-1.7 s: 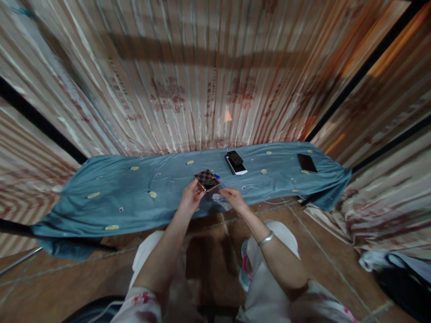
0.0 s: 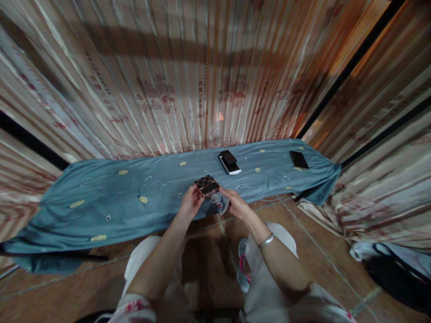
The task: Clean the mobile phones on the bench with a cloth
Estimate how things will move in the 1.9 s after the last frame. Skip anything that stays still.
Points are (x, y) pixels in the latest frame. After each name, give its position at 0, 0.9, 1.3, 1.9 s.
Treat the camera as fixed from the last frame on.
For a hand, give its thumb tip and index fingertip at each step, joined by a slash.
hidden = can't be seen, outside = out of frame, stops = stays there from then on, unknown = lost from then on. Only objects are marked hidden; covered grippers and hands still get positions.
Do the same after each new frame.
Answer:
phone with checkered case: (207, 187) (232, 182) (236, 171) (234, 167)
small grey patterned cloth: (220, 204) (241, 198) (242, 183) (240, 181)
left hand: (198, 185)/(199, 185) (224, 183)/(225, 183) (230, 176)/(230, 174) (234, 176)/(232, 172)
right hand: (218, 188)/(215, 194) (241, 186)/(240, 188) (244, 174)/(243, 175) (241, 171)/(240, 173)

